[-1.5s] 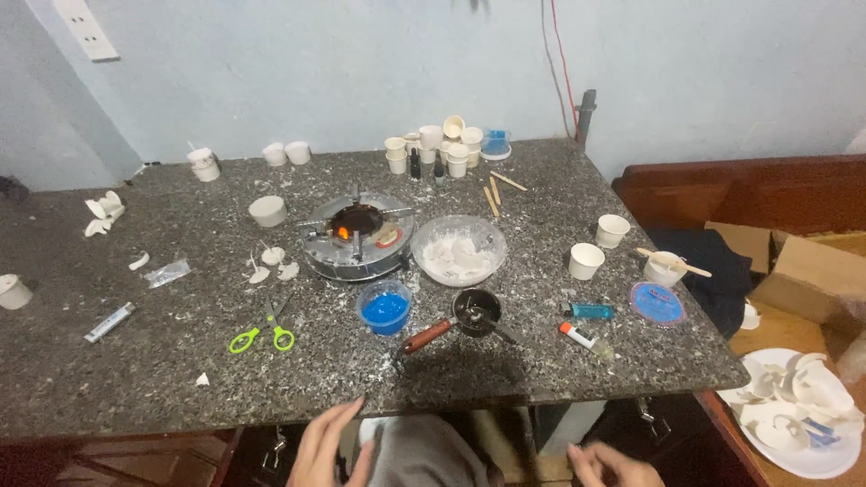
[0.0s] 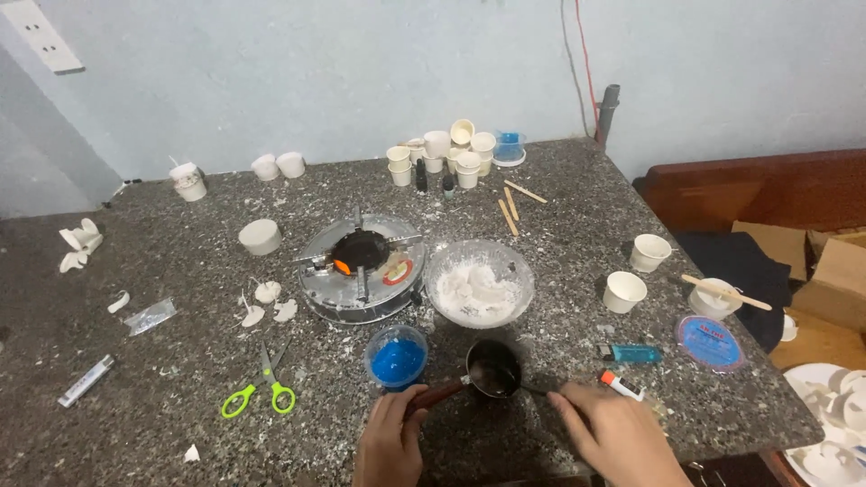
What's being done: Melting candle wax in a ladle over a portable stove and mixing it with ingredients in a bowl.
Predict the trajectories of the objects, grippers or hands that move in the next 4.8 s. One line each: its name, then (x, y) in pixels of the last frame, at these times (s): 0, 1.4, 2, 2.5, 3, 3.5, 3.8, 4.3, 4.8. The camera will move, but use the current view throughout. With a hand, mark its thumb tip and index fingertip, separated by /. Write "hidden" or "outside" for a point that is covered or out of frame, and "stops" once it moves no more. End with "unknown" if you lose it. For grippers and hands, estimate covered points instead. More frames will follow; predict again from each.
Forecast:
small black ladle with wooden handle: (487, 371) (457, 354) (456, 353) (456, 352) (453, 351) (455, 351) (454, 355) (443, 353) (455, 354)
metal spoon: (528, 387) (516, 296) (505, 286) (501, 275) (520, 267) (492, 277) (485, 279) (485, 278) (495, 280)
left hand: (422, 410)/(423, 386) (424, 405)/(416, 397) (425, 407)/(417, 399) (426, 407)/(416, 398) (423, 406)/(416, 399) (423, 405)/(417, 396) (421, 408)/(414, 400) (403, 411)/(400, 400) (415, 411)/(414, 399)
right hand: (555, 399)/(570, 420) (574, 297)/(542, 291) (538, 282)/(518, 285) (508, 275)/(510, 281) (530, 260)/(529, 274) (505, 277)/(496, 288) (497, 278)/(491, 288) (500, 280)/(492, 289) (534, 284)/(520, 297)

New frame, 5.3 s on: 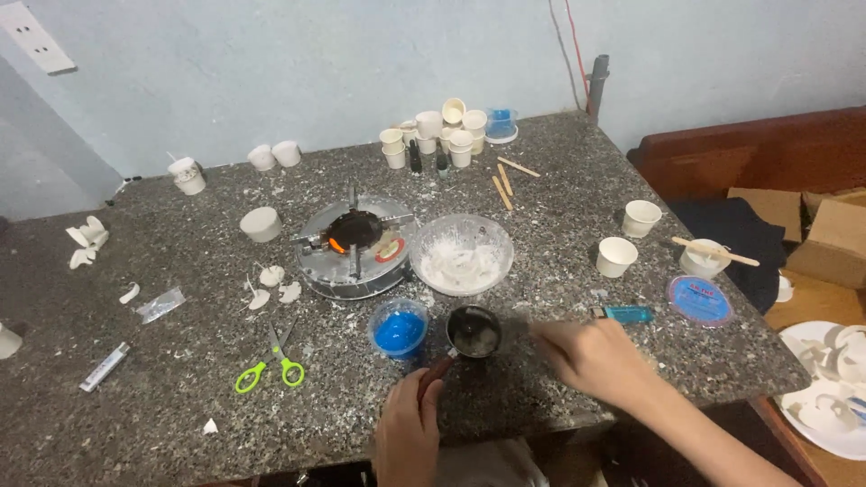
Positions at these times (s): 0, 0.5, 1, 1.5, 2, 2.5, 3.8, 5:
small black ladle with wooden handle: (471, 334) (494, 347) stops
metal spoon: (509, 329) (522, 327) (527, 335) (530, 328) (538, 333) (534, 356) (512, 267) (508, 239)
clear bowl of white wax: (461, 254) (461, 254) (461, 254) (461, 254) (481, 253) (468, 259) (486, 242) (472, 260)
left hand: (435, 383)/(429, 374) (458, 392)/(451, 391) (452, 391)/(435, 377) (434, 296)/(434, 285) (456, 249)/(469, 251) (460, 216)/(474, 215) (432, 226)/(435, 210) (421, 242)/(422, 231)
right hand: (538, 339)/(540, 352) (554, 329)/(543, 336) (555, 334)/(549, 346) (562, 328)/(558, 337) (563, 331)/(562, 355) (560, 352)/(563, 368) (541, 271)/(541, 282) (547, 266)/(532, 258)

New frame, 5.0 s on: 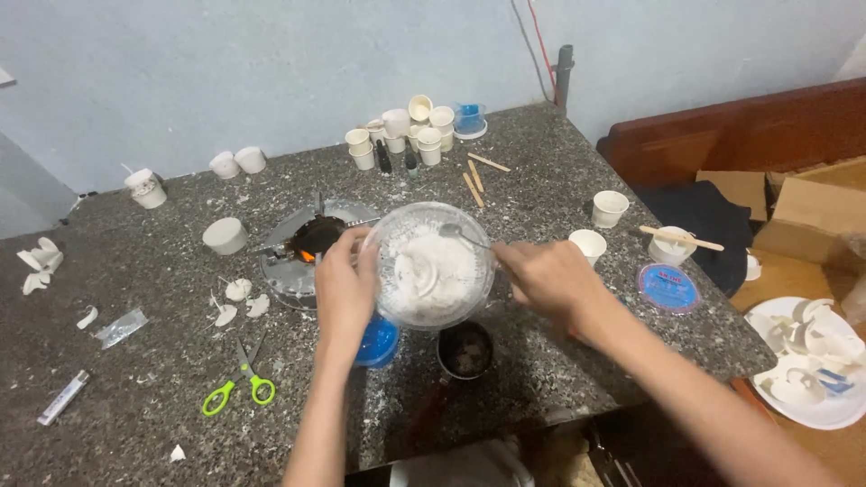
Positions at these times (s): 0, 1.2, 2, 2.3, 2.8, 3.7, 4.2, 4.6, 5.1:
metal spoon: (472, 239) (486, 235) (502, 254) (499, 243) (475, 247) (504, 302) (502, 357) (501, 290) (463, 292)
clear bowl of white wax: (430, 265) (448, 250) (441, 259) (454, 263) (458, 255) (418, 233) (421, 246) (426, 249) (426, 254)
left hand: (379, 249)/(381, 237) (399, 261)/(399, 252) (393, 255)/(388, 240) (409, 261)/(403, 247) (410, 260)/(402, 245) (370, 243)/(362, 229) (365, 249)/(357, 231) (375, 256)/(365, 238) (378, 267)/(367, 249)
right hand: (512, 265)/(498, 258) (514, 248)/(506, 248) (535, 256)/(526, 267) (524, 247)/(512, 259) (501, 246)/(492, 253) (541, 299)/(535, 320) (526, 369)/(519, 364) (538, 300)/(529, 303) (481, 307)/(475, 310)

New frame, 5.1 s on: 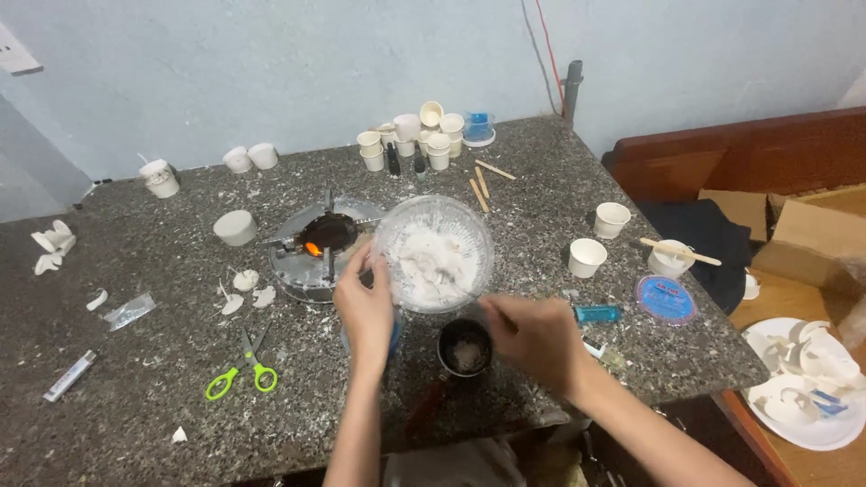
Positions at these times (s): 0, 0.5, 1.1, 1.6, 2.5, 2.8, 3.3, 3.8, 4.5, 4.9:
metal spoon: (467, 292) (459, 299) (469, 297) (461, 283) (481, 252) (487, 253) (498, 344) (498, 308) (482, 278) (475, 298)
right hand: (484, 307)/(478, 311) (469, 327)/(476, 327) (496, 305)/(497, 322) (490, 280)/(484, 286) (507, 253)/(505, 260) (518, 253)/(514, 260) (528, 354)/(519, 348) (530, 324)/(522, 323) (508, 299)/(502, 306) (499, 327)/(498, 324)

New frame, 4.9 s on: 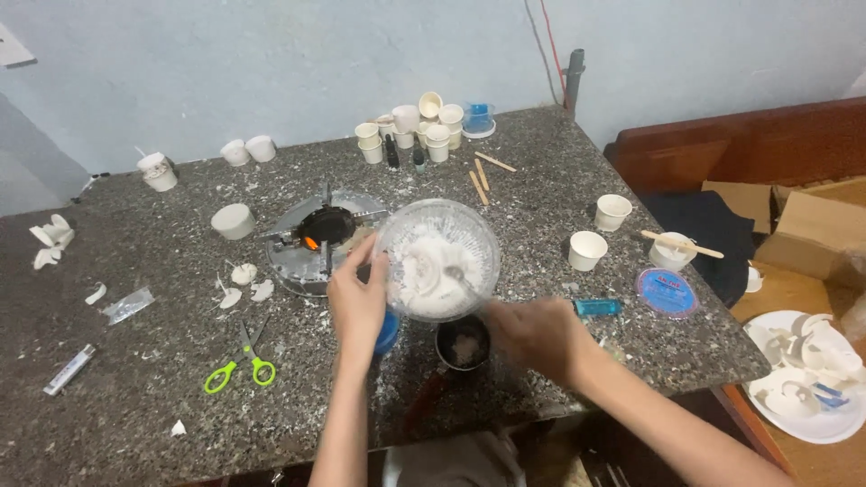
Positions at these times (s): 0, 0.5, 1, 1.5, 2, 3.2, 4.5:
metal spoon: (472, 289) (473, 273) (479, 269) (477, 288) (476, 260) (468, 276) (488, 275)
clear bowl of white wax: (436, 261) (431, 263) (427, 263) (432, 264) (436, 257) (424, 255) (457, 262)
left hand: (391, 257)/(383, 236) (382, 261)/(375, 239) (386, 265)/(377, 242) (381, 267)/(371, 249) (383, 259)/(374, 239) (379, 254)/(372, 233) (409, 266)/(402, 254)
right hand: (496, 319)/(495, 316) (495, 293)/(493, 293) (506, 290)/(498, 290) (509, 299)/(503, 300) (499, 275)/(493, 274) (488, 297)/(479, 291) (524, 277)/(520, 283)

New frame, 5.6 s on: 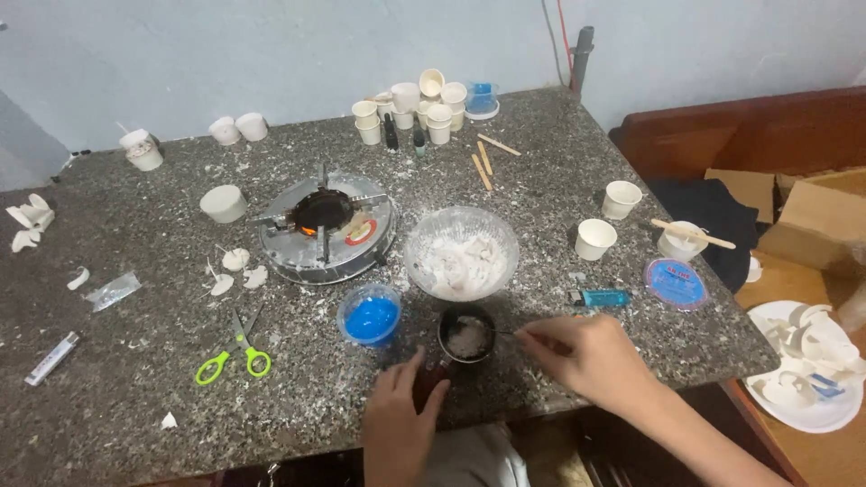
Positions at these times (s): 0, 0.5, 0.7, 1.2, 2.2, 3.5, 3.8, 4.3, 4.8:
small black ladle with wooden handle: (465, 337) (436, 323) (392, 287) (292, 193) (311, 195) (306, 191) (305, 193) (304, 201) (311, 204)
metal spoon: (498, 335) (478, 262) (428, 218) (333, 166) (333, 170) (329, 179) (325, 189) (319, 208) (322, 202)
left hand: (445, 383)/(421, 349) (403, 358)/(399, 337) (356, 338)/(357, 315) (280, 235)/(256, 204) (292, 221)/(263, 196) (276, 242)/(277, 247) (276, 248)/(278, 247) (289, 241)/(272, 247) (271, 245)/(276, 248)
right hand: (522, 341)/(519, 338) (521, 266)/(515, 263) (476, 222)/(470, 218) (357, 165)/(359, 165) (337, 165)/(338, 170) (335, 176)/(340, 175) (331, 188)/(341, 195) (328, 215)/(338, 222) (328, 206)/(335, 217)

